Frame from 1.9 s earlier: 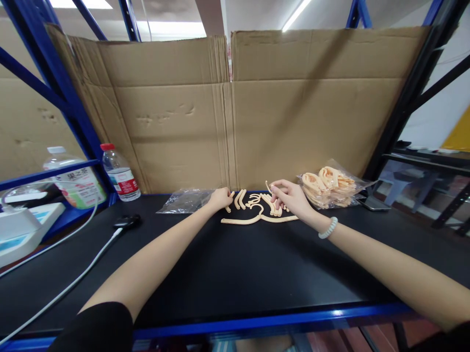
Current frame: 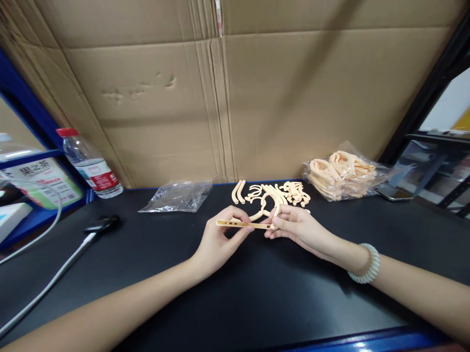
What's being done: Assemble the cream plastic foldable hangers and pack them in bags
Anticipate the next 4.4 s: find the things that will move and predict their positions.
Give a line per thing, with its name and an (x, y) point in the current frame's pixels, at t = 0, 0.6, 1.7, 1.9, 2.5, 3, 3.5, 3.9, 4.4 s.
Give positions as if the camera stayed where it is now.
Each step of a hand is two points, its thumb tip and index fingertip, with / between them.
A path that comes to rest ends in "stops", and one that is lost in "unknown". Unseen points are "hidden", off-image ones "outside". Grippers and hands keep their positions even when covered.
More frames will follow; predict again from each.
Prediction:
cream plastic hanger arm: (243, 224) (244, 229) (234, 215) (234, 215) (232, 216) (232, 216) (234, 216) (234, 217) (239, 218)
cream plastic hanger hook: (276, 201) (279, 202) (262, 204) (262, 204) (262, 204) (262, 206) (256, 210) (254, 216) (258, 219)
cream plastic hanger arm: (269, 191) (269, 191) (269, 191) (270, 192) (278, 189) (267, 197) (281, 204) (280, 207) (278, 213)
left hand: (252, 225)/(247, 227) (255, 230)/(250, 232) (262, 228)/(252, 224) (262, 228)/(253, 225) (261, 230)/(251, 225) (263, 234)/(251, 225) (264, 235)/(252, 227) (266, 238)/(253, 230) (267, 240)/(256, 234)
right hand: (270, 220)/(274, 223) (269, 219)/(275, 221) (276, 202)/(269, 199) (278, 202)/(272, 202) (284, 186)/(279, 186) (278, 214)/(279, 200) (270, 229)/(267, 217) (269, 231)/(265, 222) (268, 235)/(265, 230)

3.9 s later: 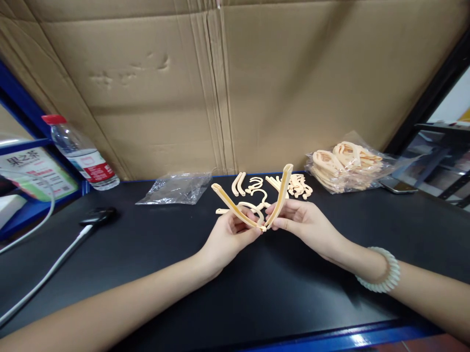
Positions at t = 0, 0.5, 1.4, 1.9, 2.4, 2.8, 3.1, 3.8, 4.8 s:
cream plastic hanger arm: (234, 209) (239, 210) (233, 205) (236, 211) (241, 218) stops
cream plastic hanger hook: (255, 208) (259, 211) (263, 196) (272, 187) (268, 191) (267, 195) stops
cream plastic hanger arm: (282, 198) (280, 205) (294, 209) (291, 212) (290, 216) (290, 215) stops
left hand: (268, 231)/(254, 222) (269, 233)/(257, 226) (262, 222)/(253, 218) (229, 210)/(225, 207) (226, 217)/(226, 218) (227, 216)/(228, 217) (228, 215)/(230, 216) (227, 216)/(234, 211) (212, 213)/(231, 197)
right hand: (270, 223)/(267, 214) (269, 228)/(266, 222) (275, 225)/(278, 219) (303, 213)/(303, 208) (299, 216)/(304, 215) (301, 213)/(305, 214) (306, 212)/(305, 211) (308, 212)/(303, 210) (318, 207)/(308, 209)

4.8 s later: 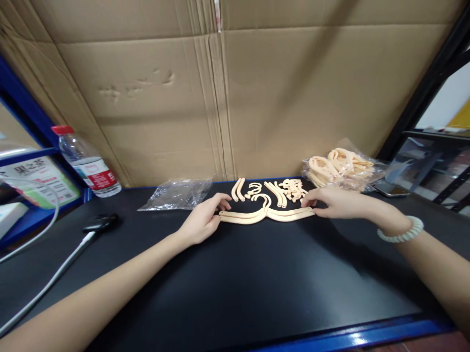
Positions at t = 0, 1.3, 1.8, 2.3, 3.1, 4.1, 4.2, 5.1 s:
cream plastic hanger arm: (234, 190) (234, 190) (234, 190) (234, 190) (231, 186) (231, 206) (232, 208) (242, 222)
cream plastic hanger hook: (256, 184) (256, 184) (256, 184) (256, 184) (262, 169) (279, 197) stops
left hand: (214, 218)/(232, 202) (216, 215)/(231, 207) (213, 216)/(230, 208) (219, 205)/(231, 200) (233, 188)/(229, 184) (254, 215)/(246, 212) (255, 216)/(246, 214) (260, 224)/(254, 225)
right hand: (316, 211)/(306, 214) (310, 209)/(306, 214) (311, 207)/(305, 211) (284, 190)/(276, 194) (258, 172)/(256, 175) (274, 211)/(282, 199) (274, 213)/(277, 196) (271, 215)/(272, 220)

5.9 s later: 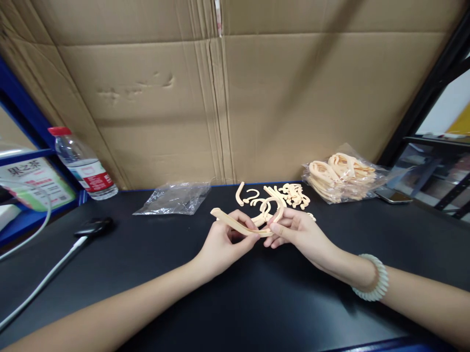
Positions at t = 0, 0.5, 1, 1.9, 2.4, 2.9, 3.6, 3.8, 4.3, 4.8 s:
cream plastic hanger arm: (239, 226) (237, 221) (230, 221) (226, 218) (229, 220) (230, 222) (231, 224) (230, 220) (233, 216) (221, 199)
cream plastic hanger hook: (279, 204) (278, 205) (267, 204) (262, 205) (260, 208) (253, 218) (252, 226) (253, 220) (260, 207) (251, 178)
cream plastic hanger arm: (274, 194) (274, 194) (276, 197) (273, 190) (291, 202) (283, 208) (284, 212) (285, 214) (286, 213) (284, 205)
left hand: (261, 236)/(252, 232) (265, 235)/(252, 219) (263, 229)/(262, 224) (261, 229)/(255, 225) (265, 236)/(257, 231) (266, 243)/(258, 236) (267, 248)/(259, 241) (267, 246)/(256, 240) (266, 238)/(257, 233) (236, 206)/(233, 201)
right hand: (266, 226)/(269, 228) (266, 226)/(267, 232) (282, 204)/(277, 203) (289, 193)/(283, 193) (273, 224)/(270, 209) (268, 230)/(262, 210) (267, 239)/(265, 231) (267, 240)/(265, 232) (266, 238)/(263, 232) (289, 204)/(292, 200)

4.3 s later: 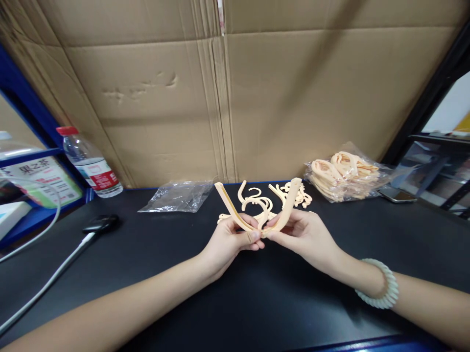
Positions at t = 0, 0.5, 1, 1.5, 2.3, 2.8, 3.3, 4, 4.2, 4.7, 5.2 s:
cream plastic hanger arm: (235, 213) (223, 197) (233, 211) (242, 225) (244, 229) (243, 228) (243, 228) (242, 228) (242, 227) (242, 227) (258, 221)
cream plastic hanger hook: (261, 204) (253, 176) (272, 190) (271, 201) stops
cream plastic hanger arm: (287, 210) (285, 203) (293, 221) (290, 228) (292, 226) stops
left hand: (268, 235)/(259, 230) (238, 204)/(235, 199) (233, 216)/(232, 209) (231, 225)/(228, 222) (235, 227)/(231, 228) (231, 227)/(236, 216) (231, 228)/(237, 218) (230, 227)/(236, 221) (229, 227)/(236, 220) (232, 223)/(234, 218) (234, 199)/(236, 199)
right hand: (267, 234)/(265, 229) (291, 202)/(293, 198) (310, 222)/(310, 219) (313, 224)/(312, 224) (310, 222)/(313, 222) (310, 222)/(304, 216) (308, 225)/(297, 214) (305, 222)/(296, 214) (305, 222)/(296, 215) (304, 217)/(295, 208) (277, 193)/(273, 195)

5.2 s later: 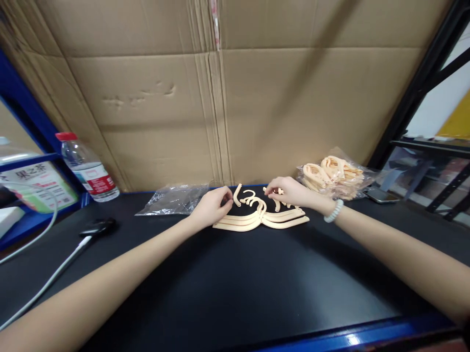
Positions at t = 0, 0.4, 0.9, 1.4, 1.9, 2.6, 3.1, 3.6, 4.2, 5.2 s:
cream plastic hanger arm: (236, 195) (237, 195) (230, 185) (241, 222) (232, 220) (233, 226) (234, 232) (236, 234) (235, 233) (234, 217)
cream plastic hanger hook: (252, 192) (250, 192) (263, 172) (270, 206) (278, 199) (271, 203) (270, 203) (269, 205) (271, 207) (257, 206)
left hand: (230, 201)/(231, 201) (238, 190)/(234, 189) (231, 187)/(230, 183) (245, 224)/(245, 223) (249, 227)/(239, 224) (249, 232)/(244, 233) (251, 236)/(246, 237) (254, 237)/(250, 242) (255, 239)/(251, 242) (260, 232)/(250, 229)
right hand: (270, 195)/(267, 197) (253, 196)/(248, 197) (264, 173)/(262, 176) (267, 216)/(265, 201) (269, 220)/(270, 197) (264, 227)/(263, 231) (263, 225)/(263, 229) (262, 226)/(263, 230) (260, 227)/(265, 231) (265, 218)/(262, 215)

